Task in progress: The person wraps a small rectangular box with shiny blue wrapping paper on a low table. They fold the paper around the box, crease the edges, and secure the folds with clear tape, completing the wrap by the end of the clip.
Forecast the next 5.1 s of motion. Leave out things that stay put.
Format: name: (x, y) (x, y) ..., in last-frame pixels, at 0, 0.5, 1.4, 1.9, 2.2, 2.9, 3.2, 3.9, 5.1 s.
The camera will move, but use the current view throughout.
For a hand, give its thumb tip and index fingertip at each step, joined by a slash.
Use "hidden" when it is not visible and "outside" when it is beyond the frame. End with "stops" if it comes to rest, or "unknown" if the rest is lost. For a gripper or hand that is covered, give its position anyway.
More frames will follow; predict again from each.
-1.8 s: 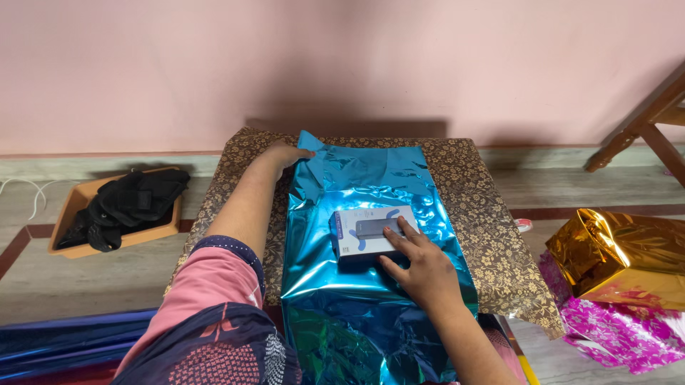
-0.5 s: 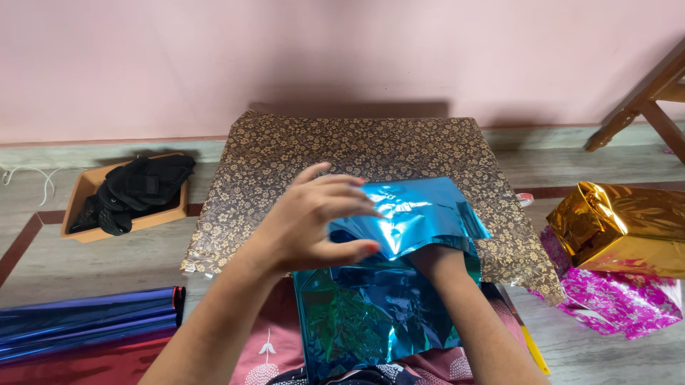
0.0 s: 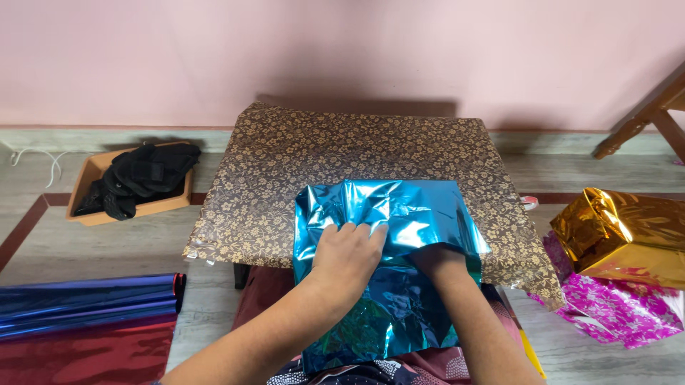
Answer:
left hand: (367, 255)/(382, 223) (360, 257)/(372, 237) (396, 272)/(372, 216) (390, 269)/(374, 222) (304, 199)/(314, 176) (289, 183)/(296, 173) (337, 192)/(341, 170) (365, 237)/(375, 205) (361, 233)/(368, 205)
right hand: (397, 225)/(404, 209) (393, 228)/(404, 198) (483, 242)/(482, 213) (464, 237)/(481, 207) (465, 237)/(482, 209) (465, 241)/(484, 210) (462, 242)/(483, 207) (461, 249)/(475, 217) (413, 232)/(409, 216)

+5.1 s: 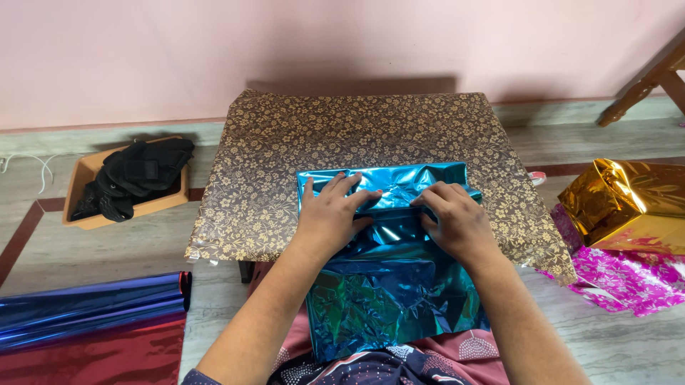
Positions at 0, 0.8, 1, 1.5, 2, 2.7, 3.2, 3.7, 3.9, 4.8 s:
shiny blue wrapping paper: (393, 251) (392, 254) (393, 251) (398, 251) (402, 255) (394, 235) (388, 236) stops
left hand: (369, 222)/(375, 194) (366, 228)/(382, 153) (367, 226)/(391, 152) (369, 221)/(408, 174) (388, 244)/(412, 190) (355, 185)/(369, 179) (294, 195)/(298, 199) (314, 191)/(308, 185) (314, 191)/(291, 169) (305, 208)/(316, 186)
right hand: (423, 219)/(418, 203) (429, 219)/(423, 206) (421, 210)/(425, 210) (432, 190)/(428, 150) (432, 200)/(426, 171) (431, 202)/(420, 180) (434, 229)/(427, 212) (437, 237)/(424, 224) stops

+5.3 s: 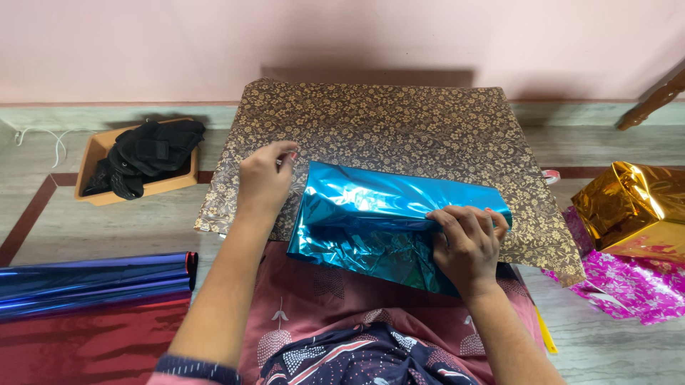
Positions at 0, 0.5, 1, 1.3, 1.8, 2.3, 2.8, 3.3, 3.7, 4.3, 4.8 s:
shiny blue wrapping paper: (392, 221) (393, 216) (390, 214) (390, 214) (391, 214) (386, 215) (387, 211) (397, 204) (397, 197) (384, 196) (381, 196)
left hand: (298, 150)/(296, 143) (369, 249)/(375, 241) (368, 244)/(372, 243) (372, 242)/(372, 240) (372, 251)/(377, 249) (366, 246)/(374, 241) (385, 247)/(388, 247) (391, 221)/(395, 217) (393, 190)/(394, 187) (318, 206)/(322, 193) (305, 185)/(307, 178)
right hand: (439, 231)/(432, 215) (430, 221)/(423, 207) (422, 224)/(417, 201) (422, 231)/(415, 213) (413, 226)/(422, 209) (401, 221)/(402, 203) (401, 218)/(405, 203) (411, 220)/(406, 205) (427, 214)/(435, 197) (435, 199)/(444, 193) (435, 200)/(443, 193)

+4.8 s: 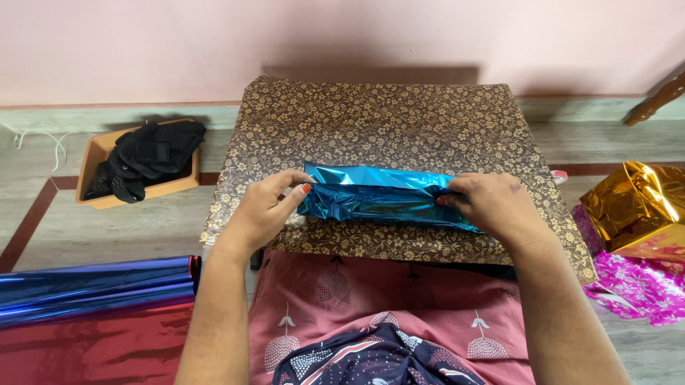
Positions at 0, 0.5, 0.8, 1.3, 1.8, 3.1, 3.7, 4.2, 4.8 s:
shiny blue wrapping paper: (385, 197) (385, 197) (384, 197) (385, 197) (385, 199) (403, 202) (404, 203) (407, 201) (410, 203)
left hand: (307, 188)/(309, 180) (312, 186)/(304, 164) (284, 184)/(274, 163) (315, 209)/(316, 194) (309, 197)/(289, 178) (404, 190)/(397, 182) (404, 190)/(398, 176) (398, 187)/(398, 185) (407, 190)/(401, 174)
right hand: (441, 200)/(449, 192) (441, 199)/(450, 192) (442, 199)/(451, 192) (442, 199)/(451, 191) (442, 199)/(452, 193) (440, 202)/(450, 183) (426, 197)/(432, 191) (435, 191)/(432, 188) (432, 194)/(437, 189)

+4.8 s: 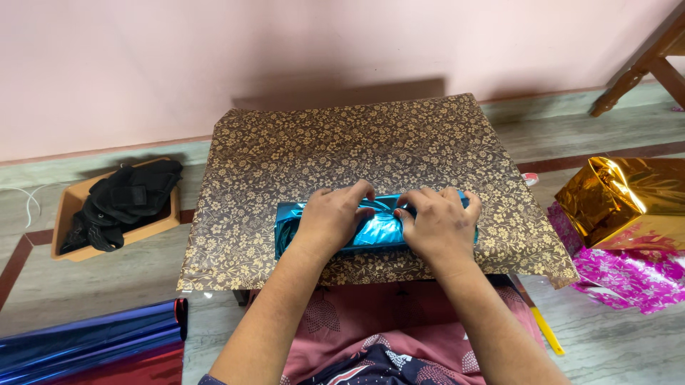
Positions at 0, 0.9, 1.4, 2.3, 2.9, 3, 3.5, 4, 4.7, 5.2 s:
piece of clear tape: hidden hidden (525, 201) (536, 195) (535, 198) (535, 200) (486, 197) (385, 210) stops
left hand: (374, 211)/(367, 196) (406, 249)/(383, 217) (408, 257)/(382, 213) (410, 261)/(383, 212) (409, 264)/(384, 213) (408, 265)/(383, 214) (409, 269)/(383, 217) (401, 279)/(382, 222) (408, 269)/(376, 219) (406, 268)/(379, 215)
right hand: (399, 213)/(404, 207) (422, 205)/(423, 194) (528, 194)/(523, 204) (544, 188)/(536, 189) (562, 182)/(556, 183) (571, 183)/(563, 184) (501, 182)/(489, 187) (387, 201)/(389, 197) stops

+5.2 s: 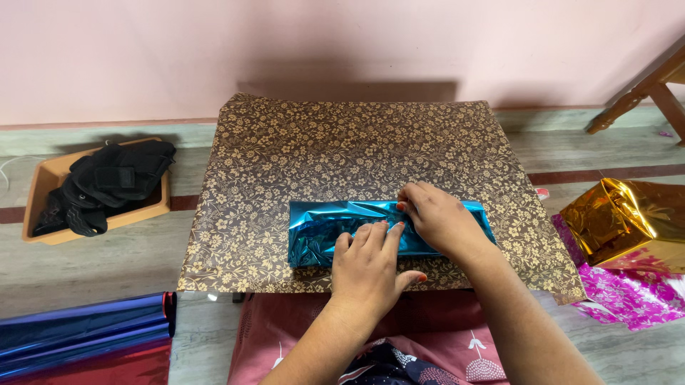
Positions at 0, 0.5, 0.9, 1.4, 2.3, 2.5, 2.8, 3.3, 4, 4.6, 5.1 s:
shiny blue wrapping paper: (387, 229) (388, 230) (394, 228) (394, 228) (398, 228) (398, 226) (397, 228) (417, 233) (417, 233) (417, 233) (400, 231)
piece of clear tape: hidden hidden hidden hidden (555, 281) (548, 278) (550, 276) (549, 274) (554, 269) (589, 245) (494, 211)
left hand: (423, 279)/(398, 222) (421, 286)/(398, 224) (421, 287)/(403, 235) (413, 281)/(398, 229) (415, 279)/(397, 231) (413, 276)/(398, 228) (413, 277)/(397, 228) (516, 320)/(535, 280) (538, 275)/(530, 281) (536, 310)/(530, 295) (357, 235)/(346, 214)
right hand: (403, 203)/(406, 199) (397, 208)/(408, 185) (403, 201)/(410, 195) (529, 193)/(526, 185) (550, 296)/(561, 282) (546, 290)/(555, 279) (553, 279)/(559, 276) (554, 280)/(558, 275) (560, 264)/(557, 261) (608, 251)/(600, 247) (494, 223)/(495, 219)

